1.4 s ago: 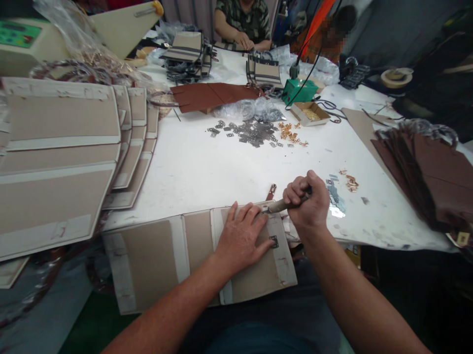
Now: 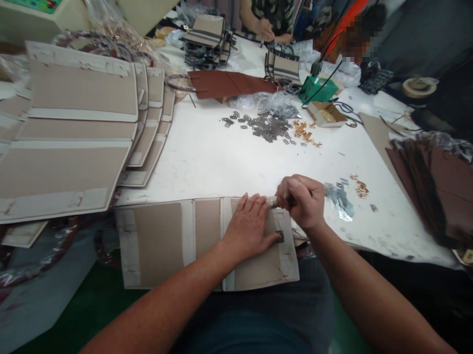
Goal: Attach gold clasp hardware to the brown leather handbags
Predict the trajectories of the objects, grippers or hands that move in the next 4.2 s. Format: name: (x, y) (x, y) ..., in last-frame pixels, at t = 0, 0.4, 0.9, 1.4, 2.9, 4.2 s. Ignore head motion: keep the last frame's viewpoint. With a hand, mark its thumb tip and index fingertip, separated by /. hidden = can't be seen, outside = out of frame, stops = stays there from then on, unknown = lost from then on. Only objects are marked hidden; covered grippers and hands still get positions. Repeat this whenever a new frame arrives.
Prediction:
gray-handled hand tool: (282, 201) (295, 198) (307, 230) (312, 233) (304, 231) (294, 242)
left hand: (283, 234)/(271, 202) (283, 235)/(273, 202) (282, 234)/(274, 201) (282, 241)/(283, 216) (275, 286)/(290, 239) (272, 289)/(284, 241)
right hand: (292, 179)/(294, 202) (306, 177)/(302, 200) (321, 207)/(316, 226) (321, 211)/(315, 229) (307, 201)/(304, 221) (296, 213)/(303, 236)

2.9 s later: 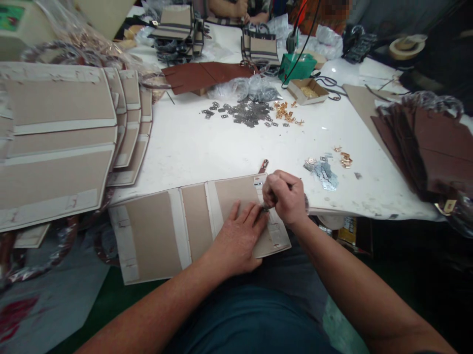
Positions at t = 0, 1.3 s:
gray-handled hand tool: (271, 202) (258, 211)
right hand: (270, 175)/(273, 194) (255, 184)/(269, 205)

